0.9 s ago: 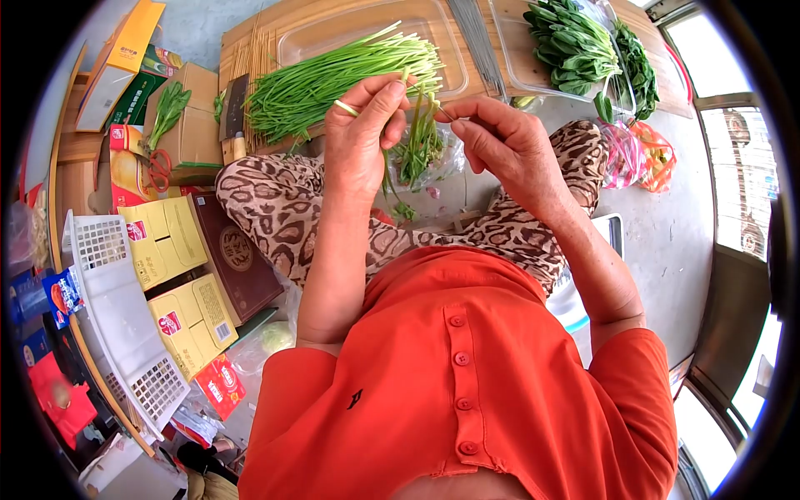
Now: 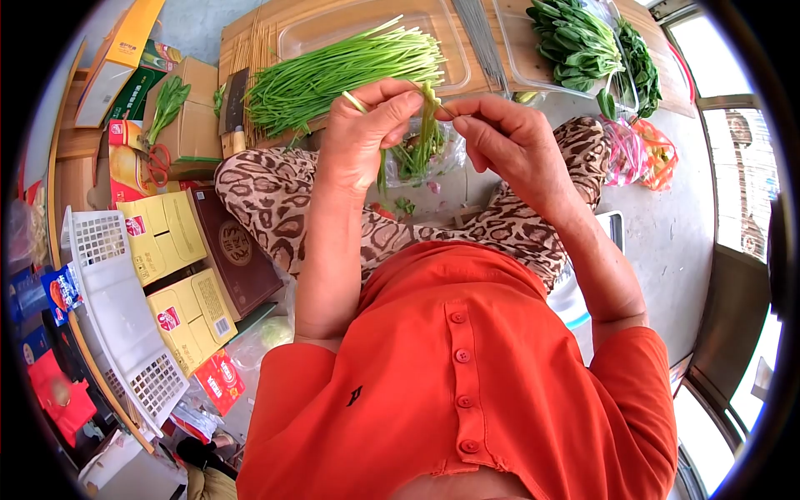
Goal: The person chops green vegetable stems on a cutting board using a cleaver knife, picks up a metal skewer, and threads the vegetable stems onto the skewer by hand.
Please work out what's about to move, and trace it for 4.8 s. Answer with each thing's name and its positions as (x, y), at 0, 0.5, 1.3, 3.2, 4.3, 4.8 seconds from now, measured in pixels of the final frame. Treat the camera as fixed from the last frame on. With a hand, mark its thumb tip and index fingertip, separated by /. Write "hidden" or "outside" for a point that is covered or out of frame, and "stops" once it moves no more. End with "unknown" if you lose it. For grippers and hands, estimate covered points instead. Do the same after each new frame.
metal skewer: (440, 106) (472, 86) (460, 105) (441, 106) (435, 106) (439, 115)
small bunch of green stems: (426, 129) (447, 114) (426, 129) (429, 126) (429, 131) (421, 132)
single green stem: (360, 106) (333, 95) (387, 102) (390, 122) (407, 112) hidden
left hand: (411, 97)/(418, 90) (365, 73)/(375, 69) (368, 58)/(418, 51) (401, 82)/(409, 78) (405, 92)/(412, 87) (412, 101)/(419, 95)
right hand: (460, 124)/(445, 119) (486, 103)/(473, 105) (472, 116)/(456, 115) (461, 123)/(444, 119) (462, 131)/(448, 129) (459, 124)/(438, 127)

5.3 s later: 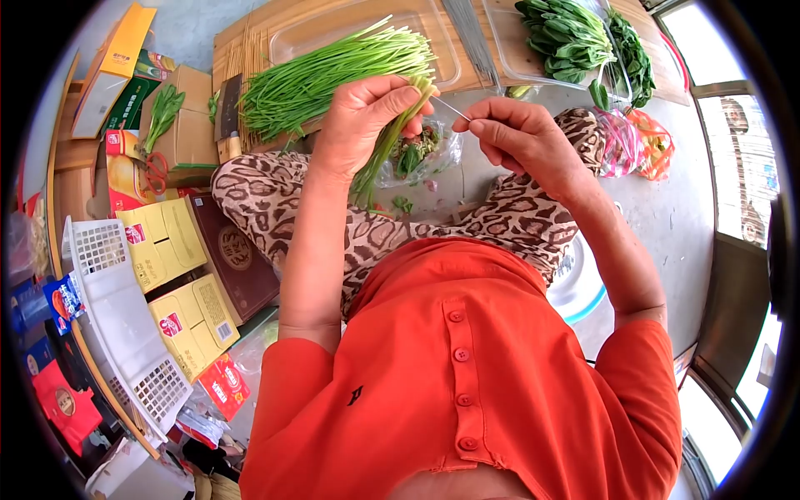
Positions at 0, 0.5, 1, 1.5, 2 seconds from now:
metal skewer: (450, 107) (461, 109) (490, 85) stops
small bunch of green stems: (389, 140) (410, 147) (500, 100) (480, 100) (485, 97)
left hand: (414, 90)/(428, 91) (444, 105)/(451, 100) (413, 64)/(413, 61) (480, 54)/(480, 45) (465, 48)/(458, 35)
right hand: (471, 122)/(454, 130) (472, 113)/(458, 124) (512, 117)/(497, 120) stops

